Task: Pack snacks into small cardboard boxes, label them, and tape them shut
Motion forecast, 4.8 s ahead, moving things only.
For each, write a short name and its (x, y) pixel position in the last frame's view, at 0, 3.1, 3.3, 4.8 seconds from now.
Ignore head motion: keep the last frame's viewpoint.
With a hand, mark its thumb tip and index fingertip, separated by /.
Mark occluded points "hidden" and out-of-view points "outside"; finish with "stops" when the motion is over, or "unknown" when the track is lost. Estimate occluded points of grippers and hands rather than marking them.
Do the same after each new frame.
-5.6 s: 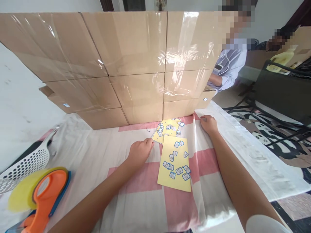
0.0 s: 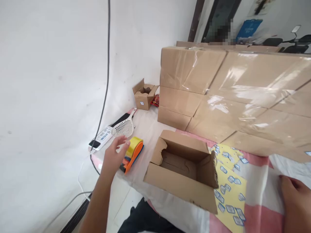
red snack packet: (155, 101) (154, 128) (154, 119) (185, 167)
left hand: (128, 142)/(125, 138) (153, 131)/(152, 130) (150, 117)/(152, 109) (167, 149)/(159, 140)
right hand: (280, 176)/(277, 175) (281, 176)/(278, 176) (281, 176)/(278, 176) (273, 168)/(269, 166)

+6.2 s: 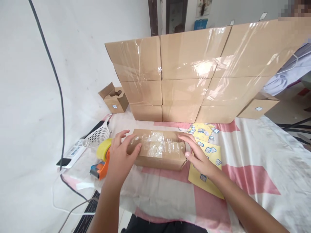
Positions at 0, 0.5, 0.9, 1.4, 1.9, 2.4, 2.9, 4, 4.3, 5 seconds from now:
long cardboard box: (156, 149) (156, 149) (157, 149) (156, 149) (155, 147) (154, 146) (152, 145) (146, 141) (147, 143) (142, 142)
yellow label sheet: (207, 168) (207, 168) (207, 168) (207, 168) (207, 168) (208, 170) (196, 157) stops
small label sticker: hidden hidden hidden hidden (202, 145) (201, 145) (200, 136) (177, 148) (176, 150) hidden
left hand: (138, 143)/(139, 136) (160, 158)/(160, 148) (160, 159)/(159, 149) (159, 160)/(159, 149) (159, 159)/(159, 147) (159, 158)/(158, 147) (157, 157)/(156, 145) (149, 154)/(149, 141) (145, 156)/(146, 144) (147, 156)/(145, 146)
right hand: (184, 151)/(177, 138) (180, 157)/(172, 148) (180, 155)/(172, 149) (179, 156)/(172, 151) (207, 133)/(206, 137) (203, 144)/(201, 146) (200, 137)/(200, 138) (177, 150)/(175, 150) (175, 169)/(174, 149) (170, 162)/(170, 145)

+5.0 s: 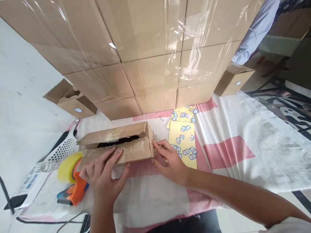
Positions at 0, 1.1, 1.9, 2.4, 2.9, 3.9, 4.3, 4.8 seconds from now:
long cardboard box: (118, 146) (125, 147) stops
orange and blue tape dispenser: (73, 176) (80, 169) (93, 196) (87, 195) (86, 197) outside (72, 171) (80, 167)
left hand: (126, 160)/(121, 151) (80, 170)/(63, 163) (92, 210)/(94, 209) outside outside outside outside outside
right hand: (154, 159)/(150, 140) (152, 192)/(146, 185) (67, 200)/(75, 196) (64, 189)/(76, 187) (55, 199)/(72, 190) outside (38, 165)/(46, 167) outside

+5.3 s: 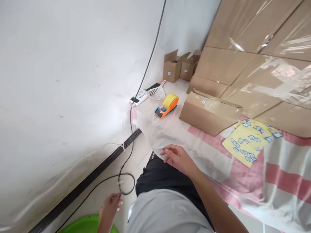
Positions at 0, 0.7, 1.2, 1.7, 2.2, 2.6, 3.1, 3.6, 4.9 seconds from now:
long cardboard box: (210, 113) (210, 113) (210, 113) (210, 113) (209, 110) (204, 113) (220, 109) outside hidden
strip of clear tape: (121, 185) (182, 147) (220, 104) (213, 97) (212, 106) (206, 106) (226, 100) outside hidden
left hand: (124, 188)/(121, 199) (180, 151)/(178, 153) (193, 121)/(189, 124) (208, 103)/(200, 103) (203, 105)/(195, 106) (199, 122)/(203, 116) (192, 132)/(195, 128) (191, 134)/(195, 128) unknown
right hand: (164, 149)/(162, 152) (188, 135)/(185, 141) (266, 71)/(259, 85) (222, 84)/(221, 93) (226, 93)/(235, 85) (211, 104)/(208, 96) (232, 119)/(240, 100) outside unknown

